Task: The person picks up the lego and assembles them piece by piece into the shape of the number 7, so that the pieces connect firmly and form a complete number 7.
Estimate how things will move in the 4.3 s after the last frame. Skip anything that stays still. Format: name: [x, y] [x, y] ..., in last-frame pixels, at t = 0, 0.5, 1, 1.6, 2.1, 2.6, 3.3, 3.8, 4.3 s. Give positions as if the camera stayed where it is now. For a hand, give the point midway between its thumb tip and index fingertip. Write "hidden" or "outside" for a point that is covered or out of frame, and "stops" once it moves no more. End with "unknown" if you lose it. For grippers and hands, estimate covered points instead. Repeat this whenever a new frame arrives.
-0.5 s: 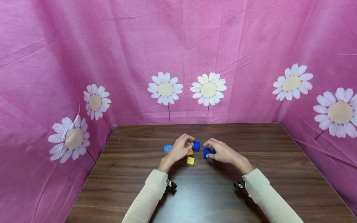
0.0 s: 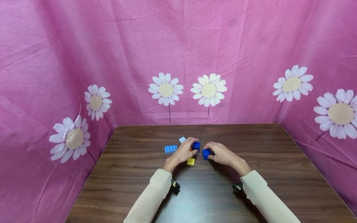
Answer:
dark blue square brick: [196, 146] [198, 148] [199, 149] [200, 153] [200, 160] [199, 172] stops
dark blue square brick: [206, 154] [206, 154] [206, 154] [206, 149] [204, 152] [201, 160] [200, 164] stops
left hand: [202, 146] [203, 149] [204, 150] [205, 154] [204, 161] [204, 174] stops
right hand: [210, 155] [209, 155] [209, 154] [209, 150] [206, 154] [204, 162] [202, 166] stops

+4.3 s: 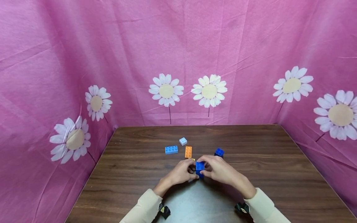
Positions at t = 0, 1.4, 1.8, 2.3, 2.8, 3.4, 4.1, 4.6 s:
right hand: [203, 169] [204, 170] [203, 170] [203, 170] [203, 169] [213, 158] [221, 151] [223, 150]

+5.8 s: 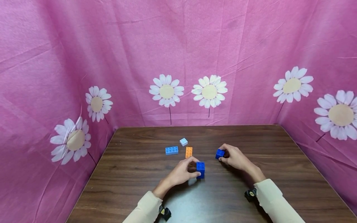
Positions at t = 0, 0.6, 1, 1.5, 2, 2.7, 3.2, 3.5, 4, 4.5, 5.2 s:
dark blue square brick: [220, 154] [221, 153] [220, 152] [219, 150] [216, 149] [210, 149] [204, 152] [202, 155] [201, 158] stops
right hand: [224, 157] [223, 155] [223, 153] [223, 151] [219, 150] [213, 151] [207, 154] [204, 156] [203, 161] stops

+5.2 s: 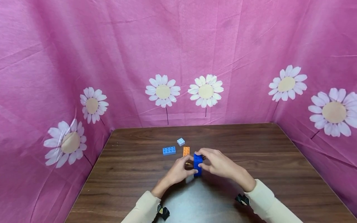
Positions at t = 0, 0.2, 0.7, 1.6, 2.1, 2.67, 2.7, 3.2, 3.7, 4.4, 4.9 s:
right hand: [201, 162] [201, 163] [201, 163] [201, 164] [201, 165] [202, 165] [202, 166] [199, 162] [197, 152] [190, 147] [189, 148]

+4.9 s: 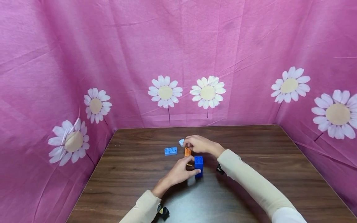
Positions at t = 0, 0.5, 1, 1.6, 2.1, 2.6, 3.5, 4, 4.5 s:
orange rectangular brick: [187, 152] [188, 152] [188, 153] [188, 153] [188, 149] [190, 148] [192, 149] [193, 152] [195, 155]
right hand: [190, 149] [192, 154] [192, 156] [192, 155] [192, 152] [195, 150] [196, 151] [198, 155] [199, 159]

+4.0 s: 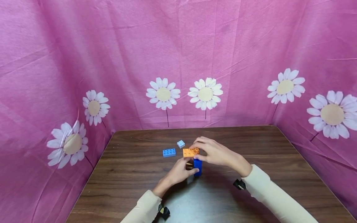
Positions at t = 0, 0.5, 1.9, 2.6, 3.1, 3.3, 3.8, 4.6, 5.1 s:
yellow square brick: hidden hidden hidden hidden [190, 165] [190, 165] [190, 165] [188, 163] [182, 157]
left hand: [203, 164] [203, 165] [202, 165] [202, 165] [196, 166] [192, 164] [191, 164] [192, 165] [188, 161]

